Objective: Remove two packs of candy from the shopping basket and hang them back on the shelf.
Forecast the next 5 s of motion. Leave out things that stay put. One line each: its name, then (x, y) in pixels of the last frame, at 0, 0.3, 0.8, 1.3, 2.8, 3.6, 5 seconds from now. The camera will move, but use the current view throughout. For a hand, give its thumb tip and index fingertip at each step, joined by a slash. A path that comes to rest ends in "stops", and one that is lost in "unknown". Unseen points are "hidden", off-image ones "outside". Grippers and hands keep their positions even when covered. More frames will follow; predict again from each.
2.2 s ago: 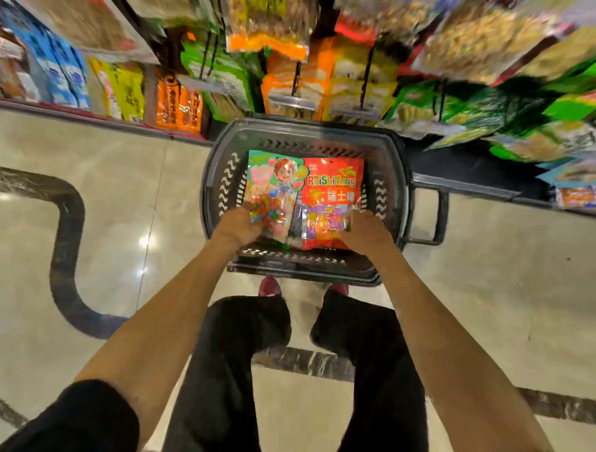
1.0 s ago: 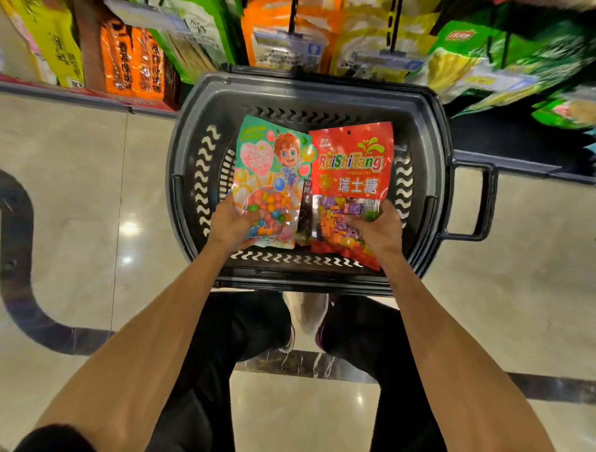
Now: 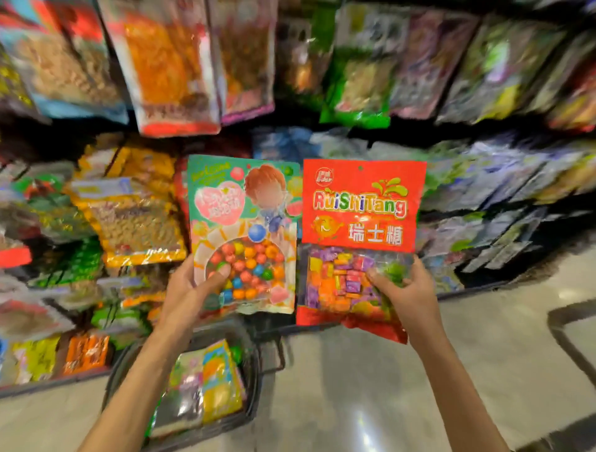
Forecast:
teal gumball candy bag: (244, 235) (347, 190) (500, 144) (579, 119) outside outside (566, 87)
red RuiShiTang candy bag: (359, 247) (521, 232) outside outside outside outside outside
left hand: (233, 268)/(228, 253) (346, 228)/(343, 201) (521, 164)/(499, 140) outside/(591, 107) outside outside outside/(576, 83)
right hand: (366, 270)/(384, 252) (533, 263)/(550, 248) outside outside outside outside outside

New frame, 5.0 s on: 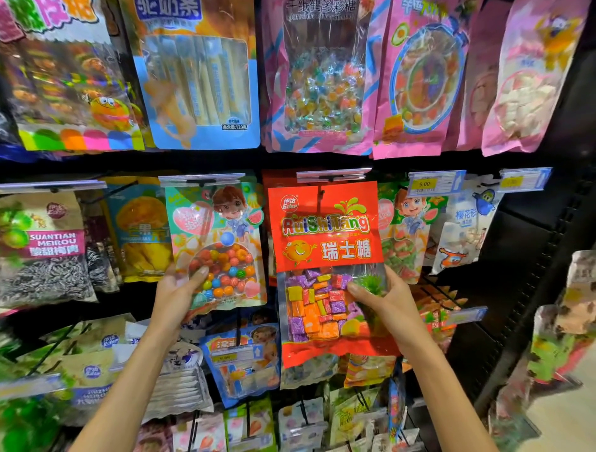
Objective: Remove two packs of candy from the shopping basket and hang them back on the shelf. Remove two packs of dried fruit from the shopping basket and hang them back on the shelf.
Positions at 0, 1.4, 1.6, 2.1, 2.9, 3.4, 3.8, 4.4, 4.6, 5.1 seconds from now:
teal gumball candy bag: (218, 244) (224, 234) stops
red RuiShiTang candy bag: (330, 272) (315, 238) stops
left hand: (208, 265)/(189, 246) (190, 317)/(175, 296) (190, 342)/(171, 318) outside unknown
right hand: (348, 285)/(358, 260) (348, 300)/(362, 274) (336, 312)/(346, 285) (149, 431)/(168, 372) unknown

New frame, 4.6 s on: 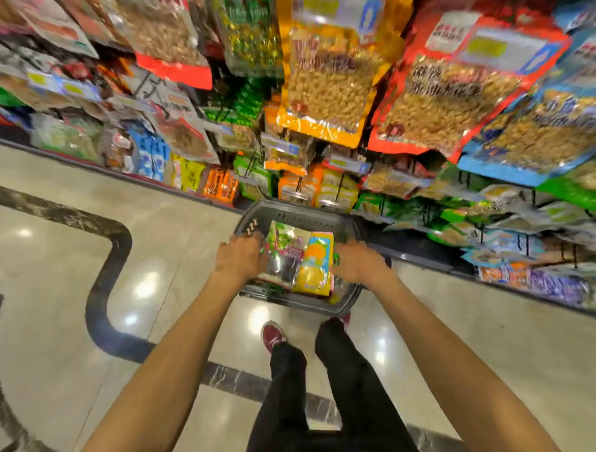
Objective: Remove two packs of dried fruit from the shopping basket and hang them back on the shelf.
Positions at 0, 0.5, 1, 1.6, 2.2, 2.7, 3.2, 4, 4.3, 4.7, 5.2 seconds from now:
beige and pink dried plum bag: (284, 253) (284, 253) (283, 253) (280, 253) (270, 211) (270, 120) hidden hidden hidden hidden outside
yellow and blue dried mango bag: (315, 263) (315, 263) (315, 261) (314, 263) (334, 233) (455, 162) hidden hidden hidden hidden hidden
left hand: (266, 249)/(255, 239) (271, 264)/(265, 257) (273, 261)/(260, 256) (279, 262)/(267, 256) (259, 233)/(252, 218) (241, 162)/(234, 138) unknown
right hand: (327, 265)/(335, 249) (315, 278)/(323, 272) (318, 273)/(330, 265) (315, 270)/(323, 266) (343, 247)/(344, 239) (488, 208)/(487, 191) unknown

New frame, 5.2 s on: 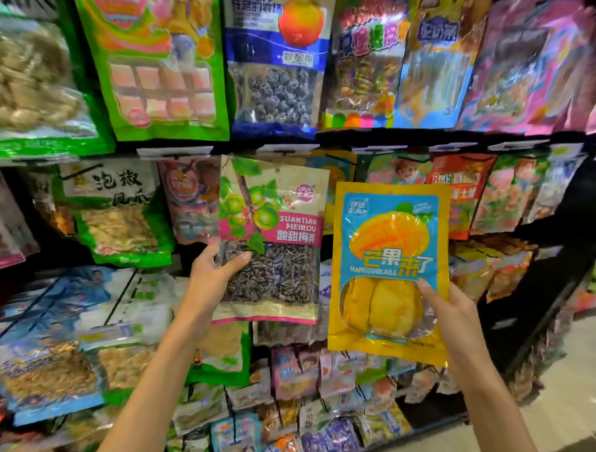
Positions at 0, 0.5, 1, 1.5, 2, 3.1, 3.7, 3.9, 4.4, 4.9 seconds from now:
beige and pink dried plum bag: (270, 240) (279, 231) (278, 231) (275, 234) (265, 223) stops
yellow and blue dried mango bag: (390, 270) (382, 249) (376, 245) (373, 240) (356, 229) (355, 225) (337, 214) (337, 214) (339, 211) (334, 201)
left hand: (249, 253)/(244, 238) (274, 235)/(259, 224) (273, 234)/(253, 220) (270, 235)/(246, 223) (268, 224)/(238, 220) (269, 230)/(257, 222) (269, 228)/(256, 224) (269, 227)/(248, 221) (267, 233)/(254, 230) (240, 271)/(225, 249)
right hand: (421, 278)/(414, 269) (414, 249)/(408, 243) (409, 243)/(404, 237) (406, 238)/(401, 231) (392, 224)/(387, 218) (393, 222)/(387, 217) (368, 214)/(362, 216) (366, 216)/(359, 221) (366, 229)/(369, 241) (357, 259)/(364, 241)

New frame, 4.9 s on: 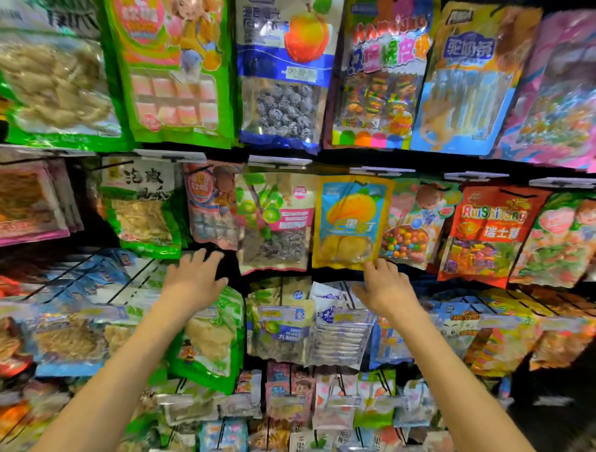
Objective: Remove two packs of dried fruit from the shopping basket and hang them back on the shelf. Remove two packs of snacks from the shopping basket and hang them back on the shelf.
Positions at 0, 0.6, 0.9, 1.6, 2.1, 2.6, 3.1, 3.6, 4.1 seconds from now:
left hand: (224, 276)/(217, 252) outside outside outside outside outside outside outside outside
right hand: (349, 285)/(363, 268) (78, 396)/(108, 352) outside outside outside outside outside outside outside

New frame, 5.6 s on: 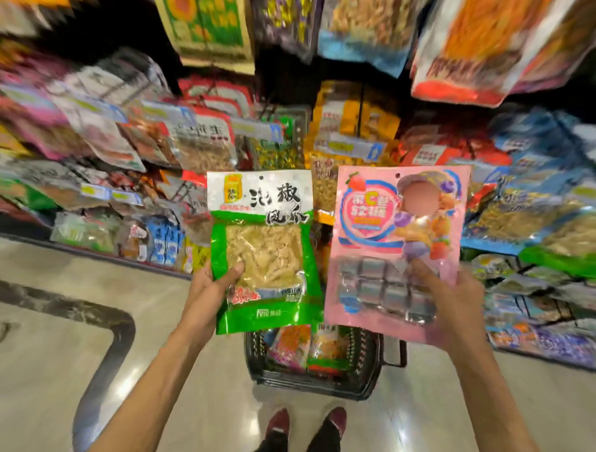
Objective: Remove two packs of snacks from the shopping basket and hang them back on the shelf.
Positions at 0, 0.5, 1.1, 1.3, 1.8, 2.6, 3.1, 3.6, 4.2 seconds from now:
green and white chicken feet snack bag: (264, 252) (295, 157) outside outside outside outside outside outside outside
pink soft candy bag: (396, 252) (519, 237) outside outside outside outside outside outside outside
left hand: (243, 266)/(243, 254) (261, 184)/(262, 166) outside outside outside outside outside outside outside
right hand: (415, 260)/(418, 259) (568, 263)/(567, 243) outside outside outside outside outside outside outside

